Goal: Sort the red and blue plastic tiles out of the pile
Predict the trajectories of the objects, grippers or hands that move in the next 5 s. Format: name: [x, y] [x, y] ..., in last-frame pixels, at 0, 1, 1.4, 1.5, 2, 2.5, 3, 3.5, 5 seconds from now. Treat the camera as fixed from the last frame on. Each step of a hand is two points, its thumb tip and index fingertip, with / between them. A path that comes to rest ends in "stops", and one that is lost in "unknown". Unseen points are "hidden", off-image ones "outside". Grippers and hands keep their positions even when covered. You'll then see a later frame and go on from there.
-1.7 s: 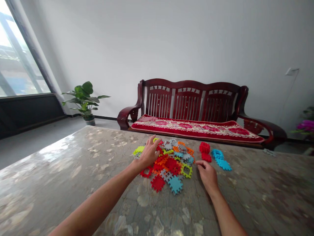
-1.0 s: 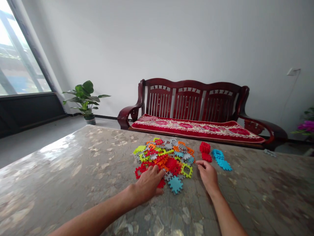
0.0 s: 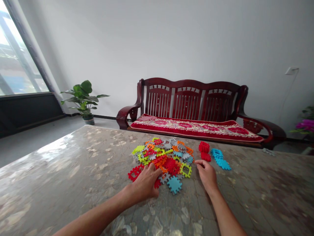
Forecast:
solid red square tile: [158, 183] [164, 150] [164, 153] [164, 153] [164, 153] [164, 153] hidden hidden hidden
light blue square tile: [174, 185] [174, 185] [174, 185] [174, 185] [174, 187] [173, 186] [160, 147] [157, 147] [157, 147]
red open-frame tile: [134, 174] [134, 174] [134, 174] [134, 174] [134, 174] [134, 174] [134, 174] hidden [162, 178]
left hand: [155, 193]/[161, 179] [165, 156]/[168, 148] [174, 194]/[174, 180] [174, 205]/[177, 182] [175, 201]/[174, 182] [171, 194]/[174, 180] [165, 151]/[163, 141] [145, 173]/[145, 168] [156, 186]/[161, 181]

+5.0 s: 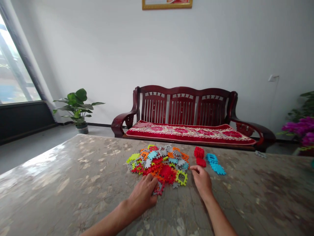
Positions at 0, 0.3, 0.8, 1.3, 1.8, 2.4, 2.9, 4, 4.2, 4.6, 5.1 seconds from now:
red open-frame tile: [158, 187] [157, 180] [174, 159] [177, 160] [177, 160] [177, 160] [177, 160] [178, 160] [186, 158] [198, 173] [198, 180]
grey window tile: [160, 187] [158, 178] [164, 154] stops
left hand: [151, 196]/[157, 191] [153, 186]/[155, 184] [165, 157]/[167, 151] [121, 158]/[119, 155] [130, 157]/[133, 156] [131, 157]/[133, 157] [133, 159]/[133, 157] stops
right hand: [194, 170]/[190, 169] [194, 170]/[190, 168] [194, 169]/[190, 168] [194, 169]/[190, 168] [194, 169]/[190, 168] [193, 169]/[190, 168] [194, 167]/[192, 166] [180, 165]/[178, 163] [186, 163]/[186, 162] [205, 168]/[202, 167] [202, 179]/[199, 172]

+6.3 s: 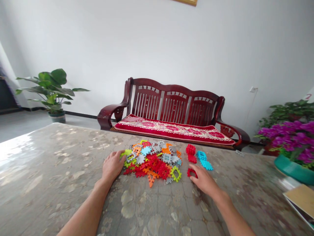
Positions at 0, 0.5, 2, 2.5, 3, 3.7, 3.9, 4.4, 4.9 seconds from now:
red open-frame tile: [192, 173] [196, 156] [190, 149] [190, 149] [190, 149] [191, 148] [191, 148] [191, 149] [194, 147]
right hand: [192, 177]/[188, 166] [194, 159]/[193, 149] [191, 153]/[188, 140] [191, 154]/[186, 140] [190, 153]/[185, 140] [195, 151]/[191, 140] stops

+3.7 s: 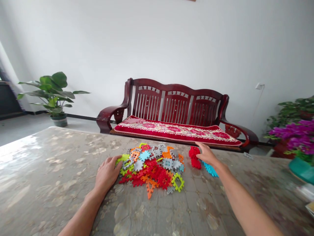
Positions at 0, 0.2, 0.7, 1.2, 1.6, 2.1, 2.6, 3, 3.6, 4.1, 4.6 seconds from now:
red square tile: hidden hidden hidden hidden [164, 179] [164, 179] [164, 179] [165, 178] [191, 175] [192, 177] [191, 179]
right hand: [199, 155]/[194, 142] [198, 155]/[193, 142] [195, 155]/[194, 143] [197, 154]/[195, 141] [195, 156]/[193, 143] [183, 163]/[182, 153] [164, 186]/[162, 167] [168, 181]/[164, 173] [192, 168]/[188, 168] [191, 180]/[189, 168] [194, 183]/[189, 174]

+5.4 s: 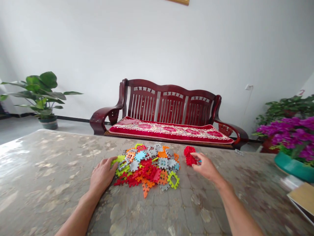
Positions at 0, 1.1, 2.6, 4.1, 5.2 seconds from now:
red square tile: [192, 159] [190, 149] [189, 151] [189, 151] hidden
red open-frame tile: hidden hidden [156, 170] [182, 175] [196, 146]
right hand: [193, 164]/[189, 154] [191, 153]/[187, 142] [156, 167]/[155, 167] [186, 186]/[179, 173] [196, 151]/[193, 142]

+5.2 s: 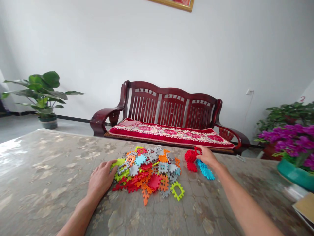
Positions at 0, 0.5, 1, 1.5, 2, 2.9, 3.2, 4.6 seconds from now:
red open-frame tile: [198, 151] [193, 153] [192, 153] stops
red toothed tile: hidden hidden hidden [145, 168] [139, 176] [156, 176] [162, 174] hidden
right hand: [198, 156]/[195, 146] [195, 157]/[190, 146] [193, 157]/[189, 146] [168, 165]/[162, 160] [136, 185]/[130, 179] [159, 187]/[151, 190] [165, 176]/[159, 174] [154, 184]/[150, 176]

